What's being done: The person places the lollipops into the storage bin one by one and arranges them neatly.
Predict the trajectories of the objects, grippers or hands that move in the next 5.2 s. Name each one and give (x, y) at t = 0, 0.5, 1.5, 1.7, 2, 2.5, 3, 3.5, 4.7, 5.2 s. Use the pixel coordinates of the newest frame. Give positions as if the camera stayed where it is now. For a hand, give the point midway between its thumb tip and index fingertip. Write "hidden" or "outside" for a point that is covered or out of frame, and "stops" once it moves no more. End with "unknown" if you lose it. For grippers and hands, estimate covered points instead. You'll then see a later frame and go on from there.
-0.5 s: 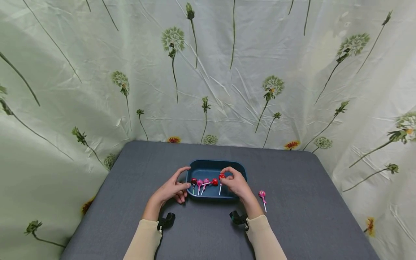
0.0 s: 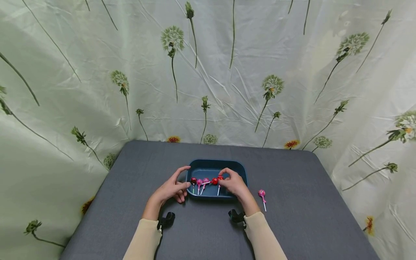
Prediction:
right hand: (217, 180) (216, 182) (216, 183) (217, 182) (217, 180) (222, 176) (231, 173) (245, 174) (261, 189) (261, 191)

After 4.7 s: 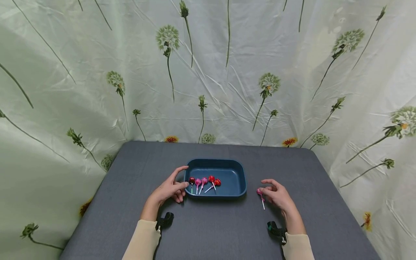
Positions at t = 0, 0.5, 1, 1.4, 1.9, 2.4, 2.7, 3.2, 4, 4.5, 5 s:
pink lollipop: (260, 194) (260, 194) (260, 193) (261, 193) (259, 191) (256, 186) (253, 182) (242, 177) (229, 173) (225, 175) (220, 179)
right hand: (259, 187) (259, 190) (259, 193) (259, 193) (257, 190) (254, 183) (251, 180) (240, 176) (226, 171) (222, 174) (218, 179)

